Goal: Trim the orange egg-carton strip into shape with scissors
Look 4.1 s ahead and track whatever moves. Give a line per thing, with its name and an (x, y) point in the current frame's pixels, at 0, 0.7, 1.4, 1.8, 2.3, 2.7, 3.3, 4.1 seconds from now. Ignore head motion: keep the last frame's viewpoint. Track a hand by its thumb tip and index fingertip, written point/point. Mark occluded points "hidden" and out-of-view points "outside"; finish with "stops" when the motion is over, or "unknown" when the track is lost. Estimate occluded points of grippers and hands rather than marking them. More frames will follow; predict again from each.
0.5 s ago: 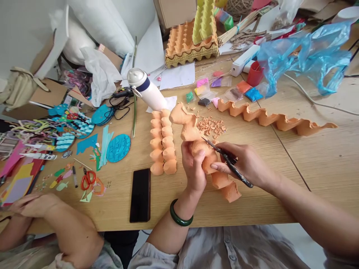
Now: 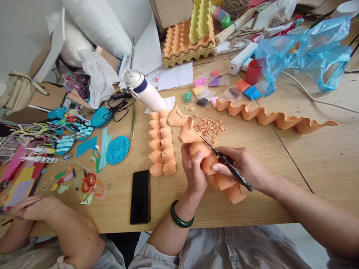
orange egg-carton strip: (203, 153) (209, 160) (211, 161) (209, 161) (207, 158) (211, 158) (210, 156) (202, 154)
black-handled scissors: (227, 162) (223, 144) (223, 142) (223, 141) (232, 152) (233, 153) (231, 151) (237, 161)
left hand: (198, 150)/(196, 139) (200, 146)/(206, 139) (207, 145)/(209, 141) (204, 144)/(207, 139) (201, 142)/(203, 137) (205, 143)/(205, 137) (206, 142)/(201, 135) (200, 145)/(191, 132)
right hand: (208, 168)/(223, 166) (222, 143)/(218, 137) (221, 140)/(219, 132) (216, 141)/(220, 135) (212, 148)/(226, 159) (215, 141)/(227, 159) (215, 139)/(221, 153) (214, 156)/(230, 170)

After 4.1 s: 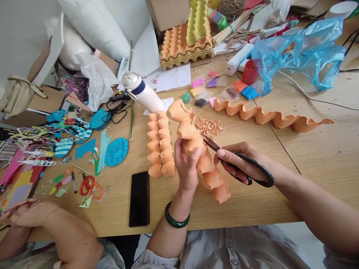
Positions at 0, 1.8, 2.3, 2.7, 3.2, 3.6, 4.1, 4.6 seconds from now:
orange egg-carton strip: (200, 154) (201, 155) (193, 164) (193, 164) (201, 156) (203, 156) (206, 156) (208, 157)
black-handled scissors: (234, 161) (229, 158) (221, 154) (224, 156) (232, 155) (239, 156) stops
left hand: (198, 145)/(188, 133) (194, 139)/(198, 134) (189, 138)/(196, 134) (186, 137)/(198, 134) (196, 139)/(197, 133) (200, 142)/(195, 132) (204, 145)/(197, 134) (207, 145)/(197, 134)
right hand: (211, 156)/(228, 169) (208, 151)/(224, 163) (209, 151)/(219, 155) (206, 156)/(217, 163) (215, 135)/(216, 161) (220, 133)/(220, 165) (220, 132)/(220, 164) (216, 132)/(221, 160)

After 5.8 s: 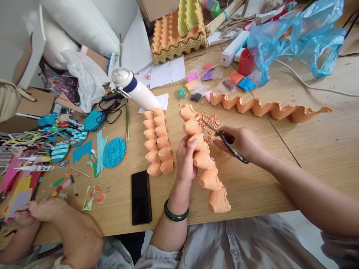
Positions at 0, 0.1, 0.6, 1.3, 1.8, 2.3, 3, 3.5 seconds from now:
black-handled scissors: (224, 140) (222, 139) (218, 139) (222, 140) (227, 145) (235, 153) (242, 156) (241, 155)
left hand: (197, 136)/(197, 132) (197, 136)/(198, 133) (199, 136)/(205, 135) (197, 134)/(200, 135) (196, 137)/(184, 129) (203, 142)/(182, 133) (212, 144)/(185, 136) (215, 146)/(188, 137)
right hand: (214, 142)/(216, 139) (216, 140)/(216, 136) (219, 138)/(215, 132) (211, 139)/(215, 140) (210, 137)/(218, 150) (215, 138)/(218, 160) (216, 143)/(225, 165) (215, 140)/(226, 164)

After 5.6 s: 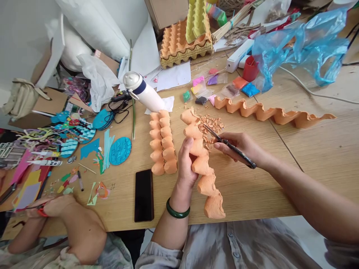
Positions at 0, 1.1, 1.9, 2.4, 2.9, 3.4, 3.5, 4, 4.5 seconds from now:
orange egg-carton strip: (200, 158) (206, 153) (207, 145) (187, 132) (187, 136) (187, 136) (187, 136) (190, 141) (205, 145)
black-handled scissors: (228, 145) (229, 154) (242, 127) (224, 164) (221, 117) (216, 157) (216, 157) (211, 115) (243, 113)
left hand: (191, 136)/(200, 134) (188, 135)/(189, 133) (171, 133)/(175, 126) (143, 139)/(148, 128) (143, 138)/(150, 126) (144, 139)/(149, 125) (143, 138)/(149, 125) (147, 138)/(155, 126) (173, 137)/(176, 128)
right hand: (210, 147)/(219, 150) (214, 162)/(215, 154) (226, 130)/(227, 131) (217, 168)/(213, 168) (213, 124)/(212, 126) (205, 156)/(202, 154) (205, 157)/(201, 155) (204, 118)/(198, 119) (219, 124)/(228, 112)

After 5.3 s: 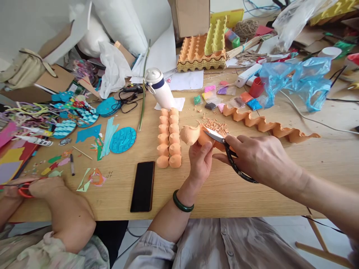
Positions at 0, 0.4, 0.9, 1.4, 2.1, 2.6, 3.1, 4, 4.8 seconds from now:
orange egg-carton strip: (212, 140) (213, 143) (216, 143) (226, 147) (216, 156) (213, 159) (213, 159) (201, 170) hidden
black-handled scissors: (229, 151) (231, 151) (235, 150) (233, 146) (231, 140) (233, 144) (235, 142) (229, 147) (229, 147)
left hand: (208, 139)/(205, 130) (206, 136)/(202, 131) (209, 137)/(204, 130) (204, 134)/(201, 126) (198, 131)/(200, 121) (206, 131)/(199, 127) (207, 131)/(198, 127) (192, 127)/(204, 135) unknown
right hand: (215, 152)/(230, 148) (216, 150)/(233, 148) (218, 144)/(237, 146) unknown

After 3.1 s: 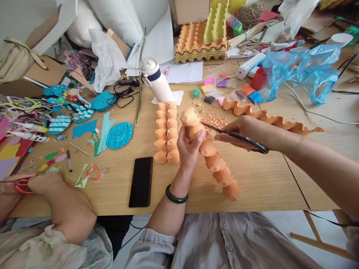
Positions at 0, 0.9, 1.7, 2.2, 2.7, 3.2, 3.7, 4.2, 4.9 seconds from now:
orange egg-carton strip: (211, 155) (199, 165) hidden hidden (185, 144) (176, 135) (165, 134) (170, 133) (166, 134)
black-handled scissors: (236, 137) (229, 142) (229, 142) (229, 145) (228, 146) (223, 152) (227, 151) stops
left hand: (206, 126)/(197, 121) (191, 121)/(203, 130) unknown
right hand: (211, 138)/(238, 144) (218, 134)/(217, 146) (224, 129)/(215, 140) (221, 130)/(214, 142) (221, 127)/(217, 140) (213, 140)/(210, 151) (211, 156)/(216, 155) (214, 149)/(219, 152) (212, 149)/(218, 153)

